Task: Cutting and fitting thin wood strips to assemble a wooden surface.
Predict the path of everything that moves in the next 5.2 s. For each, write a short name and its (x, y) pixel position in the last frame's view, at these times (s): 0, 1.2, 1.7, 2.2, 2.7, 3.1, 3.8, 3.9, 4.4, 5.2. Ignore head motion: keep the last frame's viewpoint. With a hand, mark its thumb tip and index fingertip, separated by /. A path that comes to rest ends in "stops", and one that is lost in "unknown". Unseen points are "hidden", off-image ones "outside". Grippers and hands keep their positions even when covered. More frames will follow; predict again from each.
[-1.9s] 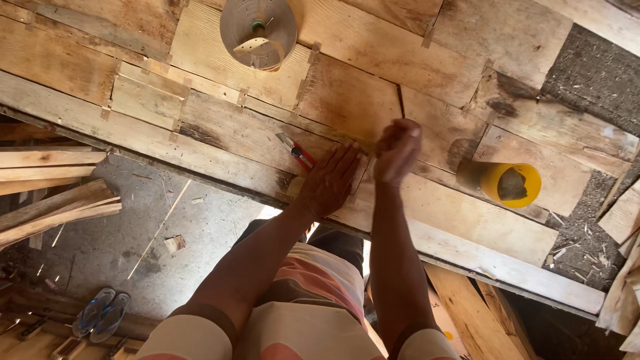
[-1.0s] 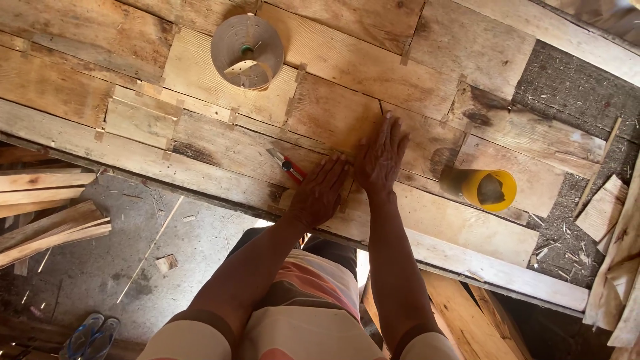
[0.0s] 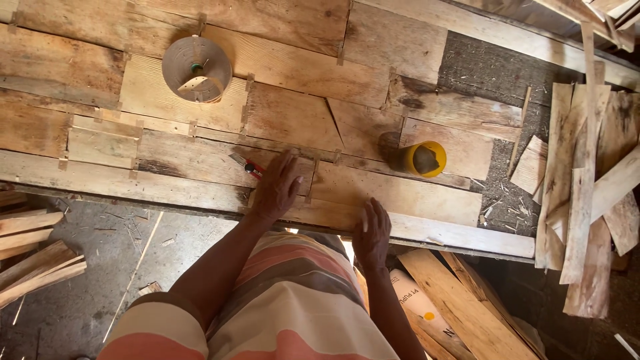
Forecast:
red utility knife: (251, 168) (254, 173) (260, 178) (261, 181) (261, 181) (261, 181) (260, 173) (260, 159) (229, 121) (228, 124)
left hand: (300, 177)/(294, 156) (219, 195)/(196, 180) (173, 94)/(168, 84) (185, 111)/(170, 93) (168, 131)/(157, 117) (170, 102)/(165, 95) (191, 80)/(196, 83) (192, 85)/(197, 88) (209, 110)/(214, 101) (207, 123)/(215, 112)
right hand: (360, 222)/(368, 203) (265, 190)/(267, 174) (278, 193)/(275, 174) (299, 156)/(323, 122) (306, 150)/(328, 111) (299, 145)/(307, 116) (259, 178)/(263, 165) (257, 170)/(262, 159) (238, 123)/(232, 113) (245, 128)/(233, 118)

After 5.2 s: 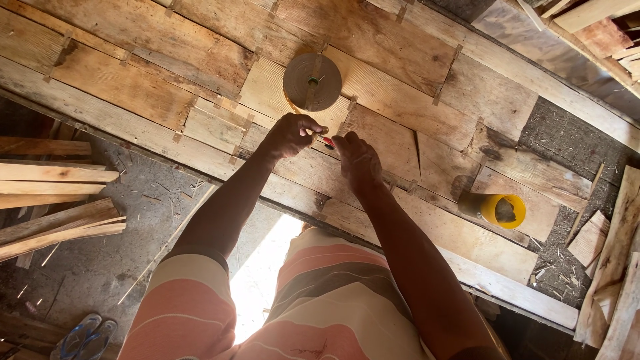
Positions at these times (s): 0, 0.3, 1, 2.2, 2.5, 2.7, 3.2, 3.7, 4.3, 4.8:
red utility knife: (328, 142) (330, 157) (342, 185) (354, 195) stops
short strip of brown paper tape: hidden (309, 129) (327, 174) (494, 225) (498, 229) (497, 228) (502, 235) (509, 236) (516, 233) (511, 231)
left hand: (314, 138)/(323, 130) (311, 138)/(317, 132) (328, 170)/(304, 108) (474, 218)/(471, 209) (497, 228)/(477, 210) (502, 227)/(475, 213) (499, 227)/(476, 205) (511, 227)/(478, 207) (511, 225)/(485, 204) (518, 231)/(513, 216)
right hand: (345, 151)/(337, 139) (343, 163)/(336, 153) (355, 189)/(354, 169) (514, 237)/(512, 234) (508, 233)/(523, 226) (508, 229)/(532, 230) (509, 237)/(532, 237) (512, 233)/(532, 234) (523, 241)/(543, 241) (513, 233)/(534, 234)

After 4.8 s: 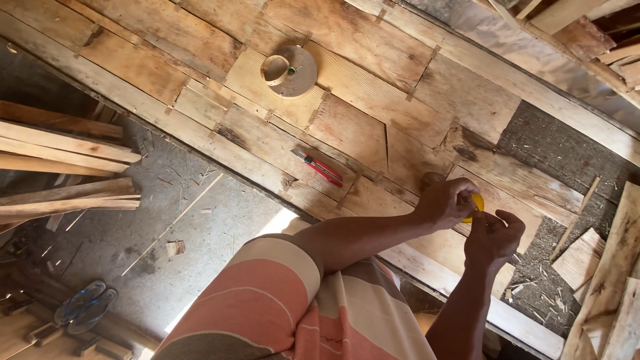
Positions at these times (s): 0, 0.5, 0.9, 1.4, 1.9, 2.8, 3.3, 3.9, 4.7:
short strip of brown paper tape: (473, 208) (470, 210) (473, 207) (467, 208) (464, 202) (460, 204) (397, 158) (391, 142) (388, 130)
left hand: (477, 206)/(474, 191) (475, 202)/(474, 194) (466, 198)/(467, 191) (465, 200)/(467, 192) (461, 193)/(465, 188) (456, 192)/(460, 176) (397, 159)/(394, 139) (383, 142)/(371, 126) (389, 164)/(390, 135)
right hand: (477, 211)/(500, 213) (470, 208)/(494, 211) (474, 215)/(499, 212) (472, 213)/(493, 211) (462, 229)/(484, 205) (464, 221)/(477, 203) (407, 160)/(424, 140) (399, 142)/(412, 135) (392, 128)/(406, 125)

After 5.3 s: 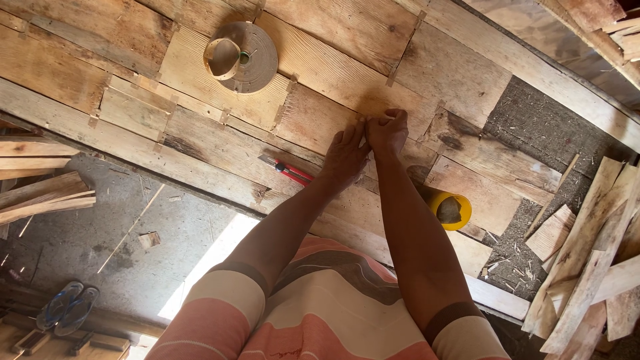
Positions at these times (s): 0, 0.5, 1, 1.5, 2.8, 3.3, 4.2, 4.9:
left hand: (367, 161)/(372, 129) (367, 162)/(371, 130) (364, 162)/(372, 132) (361, 160)/(371, 131) (367, 159)/(365, 120) (363, 158)/(366, 121) (360, 145)/(367, 113) (360, 143)/(366, 115)
right hand: (371, 118)/(389, 113) (374, 117)/(391, 114) (372, 117)/(390, 115) (379, 117)/(395, 118) (369, 118)/(395, 121) (369, 113)/(398, 118) (357, 129)/(378, 98) (360, 127)/(384, 97)

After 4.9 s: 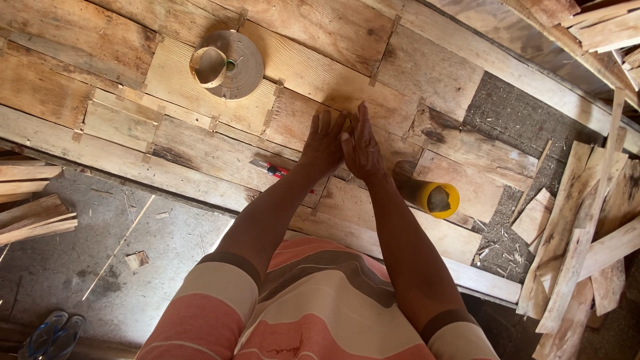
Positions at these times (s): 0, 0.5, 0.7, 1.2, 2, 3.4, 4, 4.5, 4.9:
left hand: (347, 148)/(350, 121) (341, 150)/(351, 123) (342, 145)/(350, 119) (340, 146)/(349, 120) (347, 139)/(348, 107) (351, 143)/(357, 112) (349, 141)/(350, 108) (354, 146)/(354, 113) (347, 145)/(357, 123)
right hand: (346, 132)/(366, 102) (349, 135)/(377, 108) (345, 135)/(374, 107) (341, 138)/(356, 111) (345, 135)/(378, 111) (348, 134)/(379, 111) (342, 139)/(368, 109) (352, 139)/(384, 116) (361, 145)/(391, 125)

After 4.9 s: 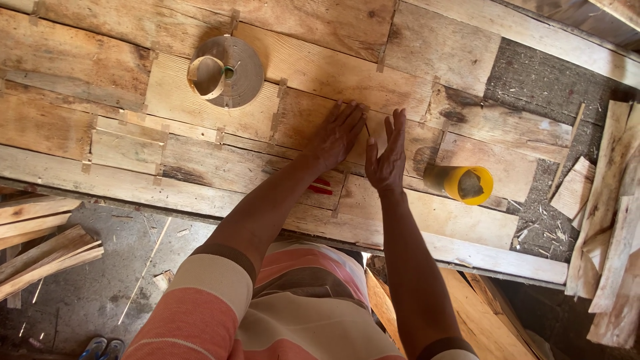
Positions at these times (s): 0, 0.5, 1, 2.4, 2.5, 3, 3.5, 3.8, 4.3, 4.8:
yellow cup with sponge: (466, 184) (466, 184) (468, 186) (389, 89) (387, 89) (386, 90) (384, 83) stops
left hand: (357, 137)/(364, 113) (371, 150)/(371, 120) (374, 156)/(366, 120) (375, 150)/(363, 110) (376, 149)/(363, 110) (374, 152)/(363, 117) (355, 191)/(351, 163) (352, 214)/(355, 188) (353, 222)/(347, 197) (320, 246)/(305, 225)
right hand: (373, 136)/(403, 110) (431, 188)/(474, 203) (435, 183)/(476, 184) (362, 101)/(398, 79) (361, 102)/(397, 80) (361, 108)/(398, 80) (389, 168)/(419, 150) (407, 180)/(443, 159) (401, 207)/(424, 182) (422, 256)/(437, 231)

